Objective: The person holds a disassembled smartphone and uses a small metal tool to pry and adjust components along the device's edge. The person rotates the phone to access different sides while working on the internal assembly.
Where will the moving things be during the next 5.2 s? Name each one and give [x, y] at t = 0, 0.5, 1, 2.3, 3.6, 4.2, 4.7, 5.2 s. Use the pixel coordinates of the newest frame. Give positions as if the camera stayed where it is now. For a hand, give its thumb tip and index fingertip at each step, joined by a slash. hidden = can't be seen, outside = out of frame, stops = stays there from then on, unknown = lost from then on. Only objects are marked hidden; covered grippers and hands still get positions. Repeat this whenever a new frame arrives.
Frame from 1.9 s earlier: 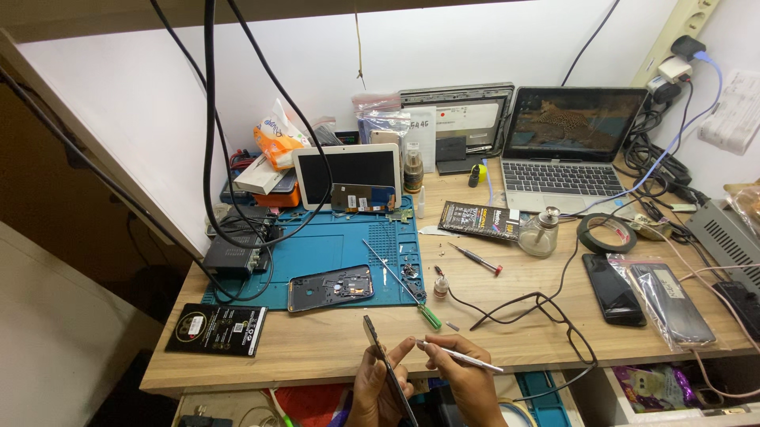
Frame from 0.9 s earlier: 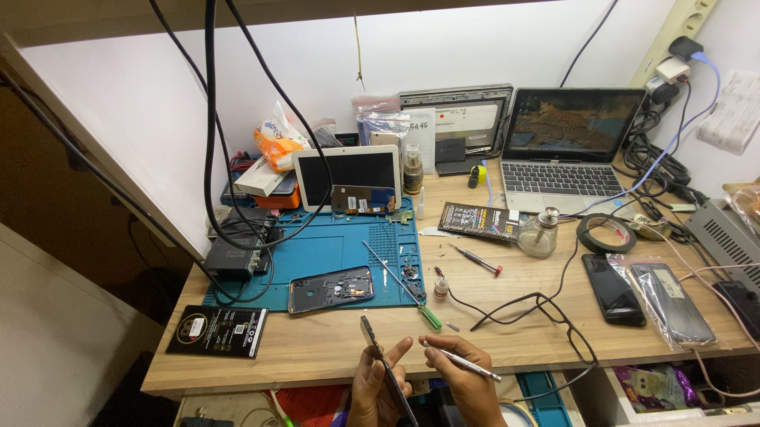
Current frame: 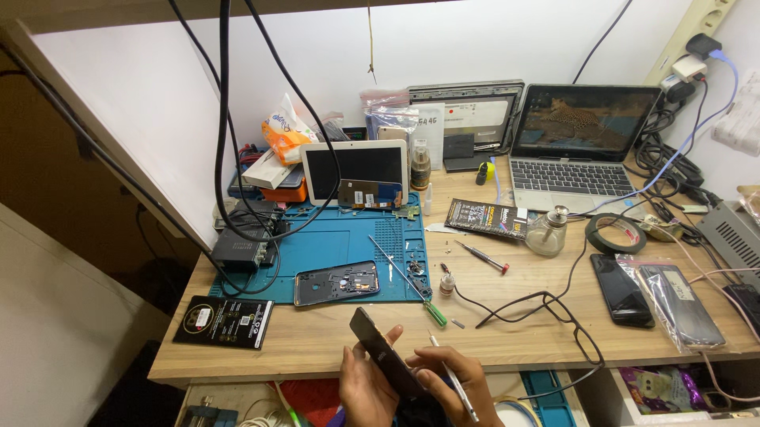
disassembled black smartphone: [387, 357] [389, 359] [389, 360] [385, 363] [392, 369] stops
slim silver metal pry tool: [456, 382] [462, 375] [464, 364] [459, 320] stops
left hand: [345, 347]/[376, 336] [347, 347]/[376, 337] [346, 347]/[376, 337] [343, 348]/[374, 341] [356, 347]/[384, 348] [360, 350]/[393, 344] [358, 350]/[387, 347] [359, 351]/[390, 342]
right hand: [422, 374]/[418, 356] [432, 355]/[427, 342] [444, 345]/[437, 328] [460, 338]/[484, 343] [419, 356]/[419, 337] [421, 354]/[424, 343] [427, 354]/[423, 346] [422, 356]/[417, 346]

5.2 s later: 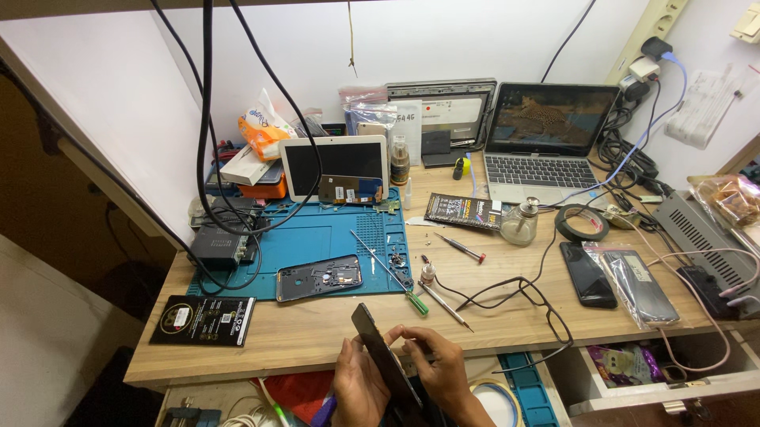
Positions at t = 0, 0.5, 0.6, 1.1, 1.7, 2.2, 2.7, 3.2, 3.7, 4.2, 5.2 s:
disassembled black smartphone: [384, 358] [381, 358] [381, 359] [372, 356] [375, 348] [390, 339] [390, 329] [391, 328] [400, 322] [409, 318] [413, 320]
left hand: [345, 341]/[376, 330] [343, 339]/[373, 333] [343, 338]/[371, 334] [370, 347]/[366, 331] [374, 348]/[367, 321] [373, 325]/[380, 314] [410, 323]/[391, 314] [409, 325]/[390, 314] [378, 319]/[360, 308] [363, 312]/[342, 306] [363, 313]/[345, 309]
right hand: [407, 342]/[402, 333] [412, 343]/[404, 332] [409, 344]/[403, 332] [404, 358]/[407, 368] [397, 382]/[397, 366] [397, 374]/[405, 352] [400, 368]/[398, 325] [397, 367]/[395, 335] [406, 361]/[414, 342] [417, 353]/[419, 325] [419, 349]/[419, 326]

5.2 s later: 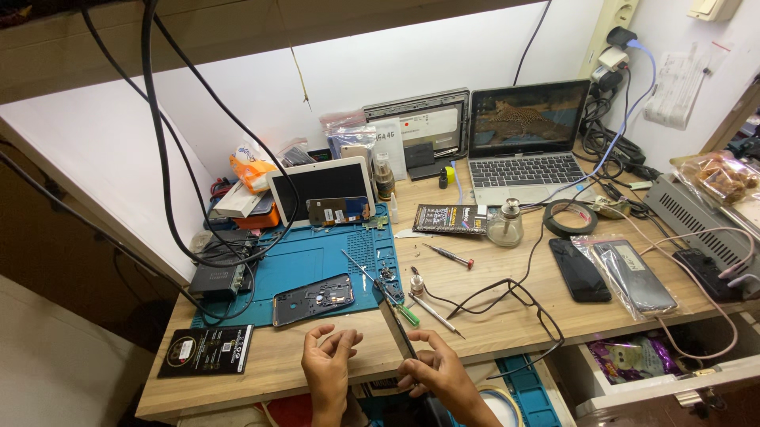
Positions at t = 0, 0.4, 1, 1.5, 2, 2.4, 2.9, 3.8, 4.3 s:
disassembled black smartphone: [399, 331] [397, 331] [396, 331] [397, 331] [397, 331] [394, 331] [395, 335] [390, 335] [374, 347]
left hand: [351, 329]/[334, 326] [348, 331]/[334, 328] [351, 334]/[331, 326] [360, 336]/[336, 327] [347, 336]/[335, 326] [354, 338]/[335, 327] [362, 338]/[337, 326] [352, 340]/[348, 333] [375, 370]/[382, 329]
right hand: [404, 360]/[407, 337] [404, 360]/[407, 339] [404, 359]/[406, 339] [405, 360]/[405, 337] [402, 362]/[404, 341] [401, 362]/[402, 341] [400, 365]/[401, 344] [397, 369]/[398, 346] [383, 395]/[390, 345]

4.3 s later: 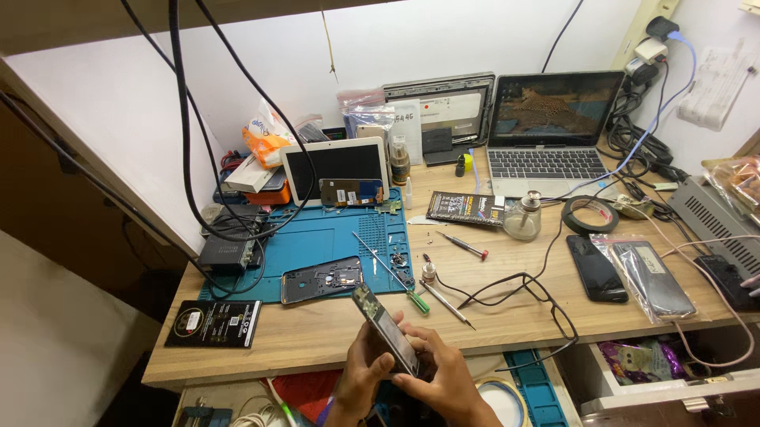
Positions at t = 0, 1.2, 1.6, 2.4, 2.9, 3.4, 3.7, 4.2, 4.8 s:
disassembled black smartphone: [387, 331] [379, 332] [397, 322] [398, 327] [400, 326] [397, 327] [387, 334] [371, 333] [373, 338]
left hand: [390, 354]/[395, 314] [370, 358]/[377, 312] [353, 344]/[380, 310] [377, 347]/[380, 308] [391, 354]/[398, 317] [393, 351]/[403, 317] [386, 350]/[401, 318] [349, 339]/[390, 315] [348, 345]/[394, 323]
right hand: [394, 379]/[403, 330] [400, 368]/[390, 336] [429, 338]/[397, 329] [417, 349]/[398, 322] [415, 365]/[402, 317] [398, 371]/[400, 319] [397, 375]/[392, 325] [438, 338]/[415, 329] [423, 345]/[414, 338]

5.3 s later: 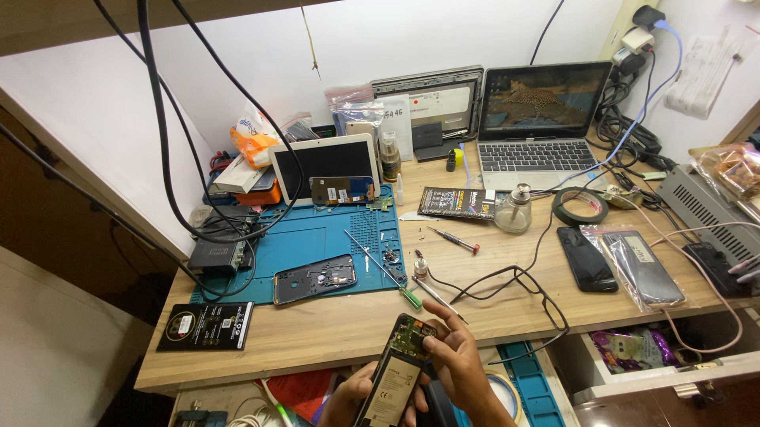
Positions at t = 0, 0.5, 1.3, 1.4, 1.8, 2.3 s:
disassembled black smartphone: [397, 374] [401, 375] [359, 335] [361, 335] [368, 339] [378, 341]
left hand: [374, 376]/[426, 377] [379, 379]/[429, 378] [344, 346]/[376, 316] [350, 348]/[373, 316] [370, 353]/[373, 323] [378, 347]/[377, 326]
right hand: [425, 339]/[423, 302] [424, 338]/[429, 303] [408, 350]/[401, 345] [400, 357]/[392, 354] [379, 390]/[381, 350] [389, 371]/[385, 349]

